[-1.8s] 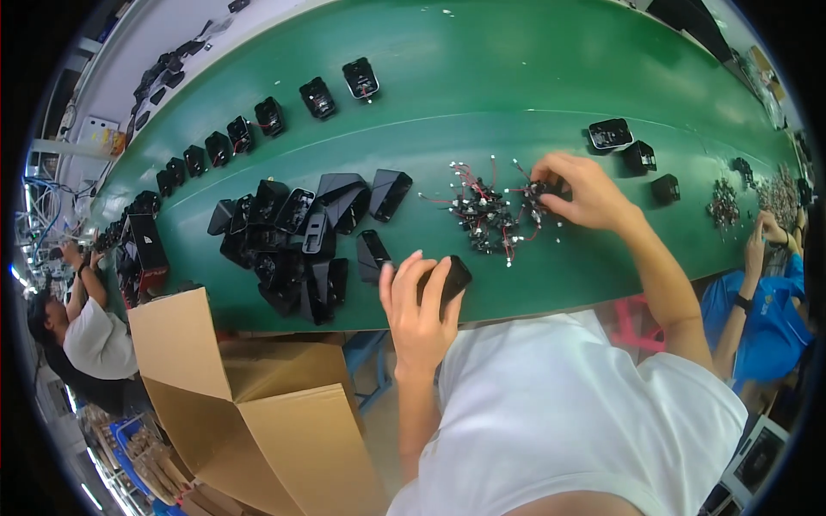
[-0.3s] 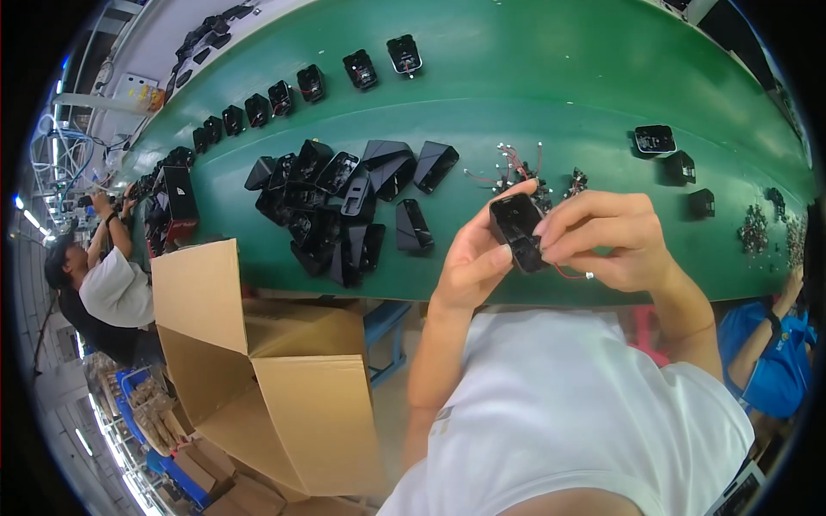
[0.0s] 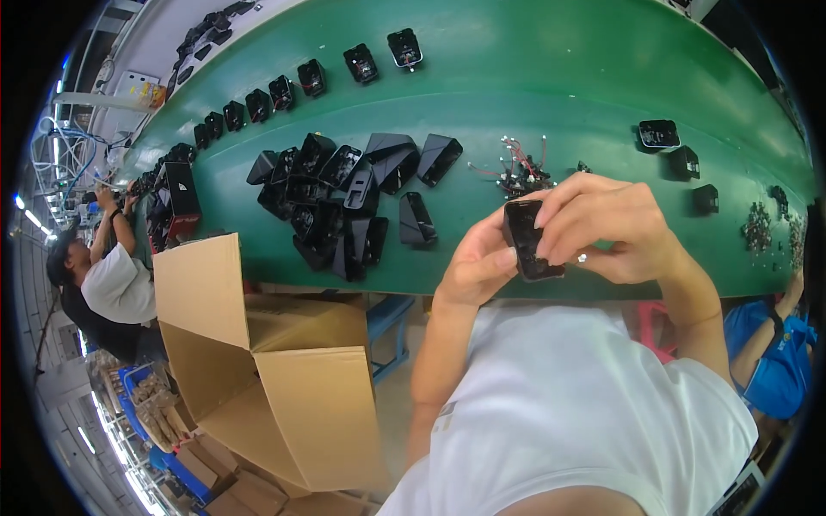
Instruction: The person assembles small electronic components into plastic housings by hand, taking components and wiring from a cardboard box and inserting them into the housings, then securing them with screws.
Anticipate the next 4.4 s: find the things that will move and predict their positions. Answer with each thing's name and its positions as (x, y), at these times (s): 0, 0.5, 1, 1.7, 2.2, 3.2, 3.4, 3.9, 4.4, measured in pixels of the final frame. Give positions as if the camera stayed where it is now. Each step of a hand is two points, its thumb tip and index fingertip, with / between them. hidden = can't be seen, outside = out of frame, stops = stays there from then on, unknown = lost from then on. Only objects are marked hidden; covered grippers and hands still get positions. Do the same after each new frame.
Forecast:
black plastic housing: (532, 239) (520, 233) (512, 221) (444, 49) (427, 41) stops
black plastic housing: (417, 221) (417, 221) (417, 221) (417, 221) (432, 217) (535, 216) (540, 230) (528, 236) (523, 237)
small wired electronic component: (541, 253) (532, 250) (530, 228) hidden hidden hidden hidden hidden hidden
small wired electronic component: hidden hidden hidden hidden hidden (581, 220) (559, 233) (538, 257) (532, 252)
left hand: (509, 259)/(541, 195) (511, 262)/(525, 186) (511, 231)/(505, 161) (445, 228)/(412, 208) (453, 233)/(420, 205) (522, 243)/(505, 176) (522, 253)/(517, 185) (495, 232)/(528, 196) (504, 229)/(526, 193)
right hand: (558, 255)/(560, 253) (552, 250)/(547, 250) (545, 265)/(534, 225) (458, 73)/(459, 54) (568, 121)/(560, 110) (583, 228)/(593, 209) (563, 244)/(574, 228) (539, 261)/(553, 247) (541, 258)/(543, 247)

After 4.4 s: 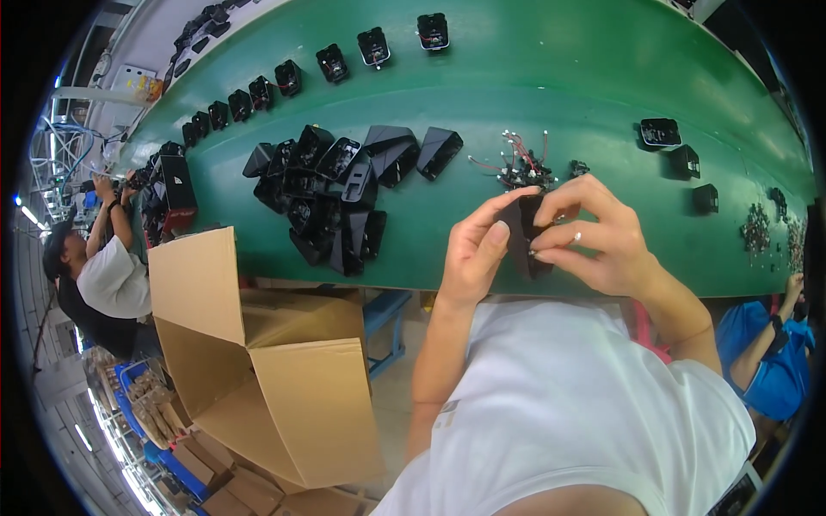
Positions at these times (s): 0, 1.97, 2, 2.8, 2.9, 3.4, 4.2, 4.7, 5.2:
black plastic housing: (527, 235) (474, 32) stops
black plastic housing: (439, 151) (446, 163) (447, 162) (480, 208) (486, 209) (499, 205) (530, 230) stops
small wired electronic component: hidden hidden hidden (591, 157) (592, 155) (584, 157) (555, 232) (556, 233) (535, 246)
left hand: (506, 226)/(528, 189) (452, 171)/(455, 134) (452, 171)/(455, 136) (505, 231)/(477, 166) (508, 232)/(483, 168) (516, 228)/(495, 171) (537, 261)/(535, 200) (544, 241)/(519, 196) (542, 242)/(517, 194)
right hand: (543, 256)/(546, 245) (576, 153)/(563, 140) (584, 158)/(572, 144) (595, 163)/(595, 154) (596, 162)/(595, 152) (585, 166)/(581, 143) (560, 232)/(562, 222) (559, 234)/(565, 222) (543, 247)/(546, 235)

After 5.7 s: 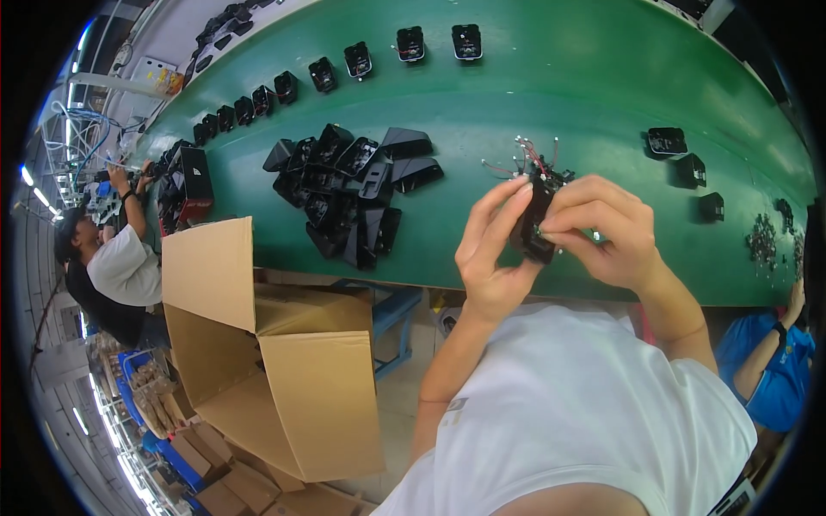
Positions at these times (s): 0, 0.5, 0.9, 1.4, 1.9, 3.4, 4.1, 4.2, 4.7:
black plastic housing: (536, 224) (541, 228) (535, 228) (538, 219) (522, 218) (507, 221) (515, 220) (517, 220) (508, 219)
small wired electronic component: (541, 233) (550, 246) (543, 248) (549, 241) (518, 241) (520, 231) (520, 229) (520, 230) (509, 232)
left hand: (556, 237)/(525, 186) (558, 237)/(529, 193) (549, 232)/(525, 200) (542, 238)/(547, 192) (546, 223)/(506, 185) (521, 219)/(507, 191) (529, 225)/(513, 184) (527, 225)/(512, 186) (526, 227)/(494, 184)
right hand: (547, 236)/(553, 225) (555, 245)/(564, 238) (555, 252)/(562, 239) (564, 244)/(568, 233) (537, 246)/(543, 235) (528, 233)/(549, 234) (524, 240)/(527, 236) (529, 235)/(536, 233) (519, 234)/(525, 234)

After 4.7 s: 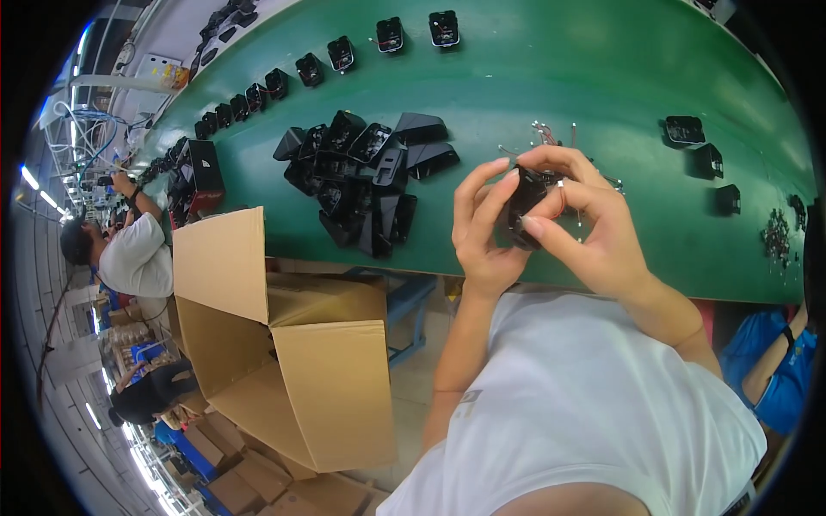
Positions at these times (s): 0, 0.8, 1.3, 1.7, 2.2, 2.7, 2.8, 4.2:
black plastic housing: (527, 206) (521, 206) (511, 206) (498, 47) (456, 32) stops
black plastic housing: (432, 159) (432, 159) (432, 159) (432, 159) (464, 166) (479, 177) (476, 180) (565, 184)
small wired electronic component: hidden hidden hidden hidden hidden (644, 175) (643, 173) (575, 189)
small wired electronic component: hidden hidden hidden hidden hidden hidden (599, 176) (571, 274)
left hand: (543, 215)/(511, 171) (530, 205)/(506, 167) (529, 212)/(513, 153) (468, 175)/(428, 139) (486, 184)/(472, 150) (507, 193)/(451, 149) (505, 197)/(449, 152) (574, 236)/(546, 138)
right hand: (537, 222)/(544, 222) (540, 218)/(547, 212) (538, 213)/(533, 208) (511, 77)/(514, 59) (565, 89)/(562, 75) (641, 188)/(639, 171) (643, 183)/(642, 167) (581, 188)/(592, 178)

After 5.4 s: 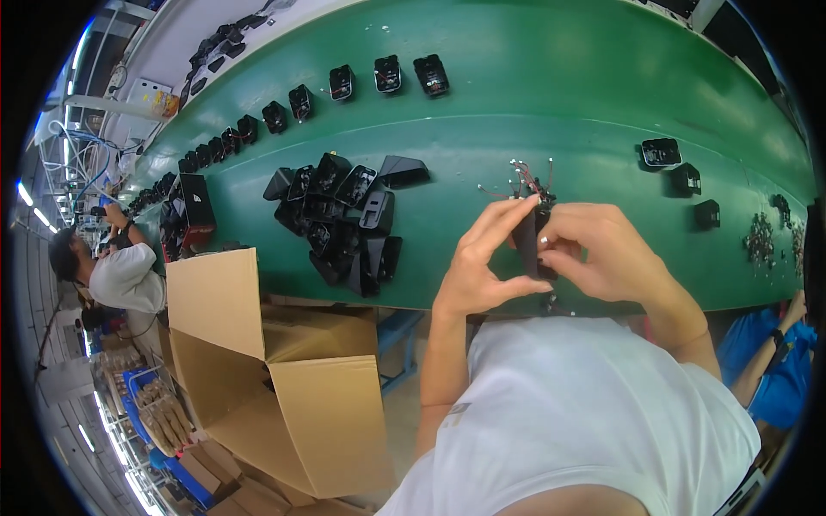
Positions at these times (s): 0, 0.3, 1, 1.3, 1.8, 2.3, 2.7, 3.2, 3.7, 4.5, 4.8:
black plastic housing: (533, 240) (526, 228) (489, 69) (465, 71) stops
black plastic housing: (404, 172) (404, 172) (406, 170) (445, 176) (451, 191) (431, 202) (454, 215) (498, 227) (524, 231) (524, 254) (536, 254)
small wired electronic component: (542, 252) (543, 235) hidden hidden hidden hidden hidden hidden hidden hidden hidden
small wired electronic component: (550, 304) (550, 304) (550, 304) (550, 304) (550, 304) (479, 298) (521, 211) (542, 203) (544, 217) (526, 265) hidden
left hand: (543, 285)/(530, 194) (548, 263)/(516, 190) (442, 182)/(410, 153) (470, 189)/(455, 159) (476, 195)/(437, 159) (456, 196)/(409, 176) (481, 215)/(437, 184) (526, 242)/(480, 185) (549, 261)/(499, 182) (546, 280)/(506, 190) (552, 279)/(531, 187)
right hand: (550, 254)/(550, 247) (555, 265)/(543, 238) (491, 93)/(492, 75) (508, 88)/(507, 64) (558, 323)/(545, 288) (486, 309)/(476, 287) (530, 224)/(524, 198) (554, 214)/(537, 185) (559, 221)/(557, 208) (542, 266)/(538, 252) (561, 289)/(551, 266)

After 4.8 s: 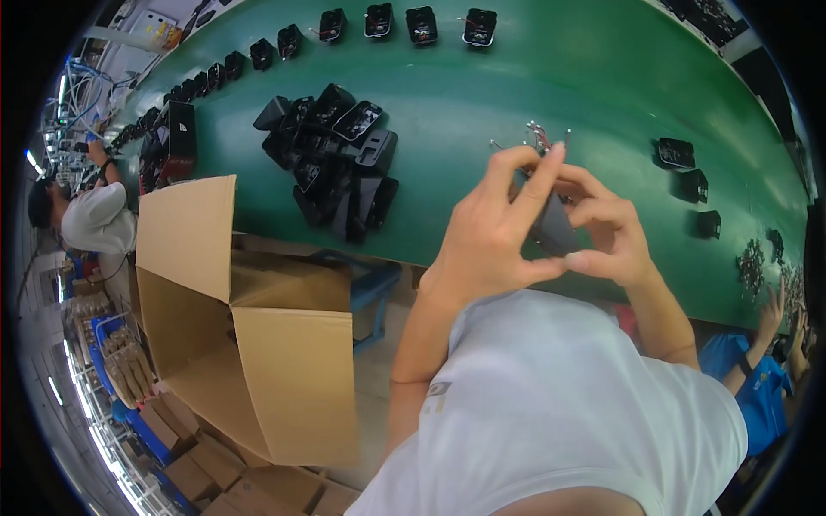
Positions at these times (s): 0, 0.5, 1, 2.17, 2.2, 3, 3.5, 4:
black plastic housing: (549, 219) (553, 182) (528, 155) (537, 51) stops
black plastic housing: (377, 203) hidden hidden (351, 224) (349, 226) (451, 215) (503, 210) (519, 208)
small wired electronic component: hidden hidden hidden (493, 215) (493, 215) (503, 206) (546, 205) (528, 232)
left hand: (555, 252)/(553, 147) (578, 221)/(540, 137) (557, 181)/(512, 118) (426, 200)/(414, 180) (419, 204)/(407, 184) (473, 229)/(433, 173) (529, 245)/(483, 163) (534, 238)/(503, 160)
right hand: (567, 263)/(559, 237) (577, 181)/(548, 157) (549, 142)/(513, 142) (602, 110)/(601, 90) (602, 138)/(601, 117) (521, 218)/(501, 209) (555, 217)/(555, 203) (541, 231)/(543, 223)

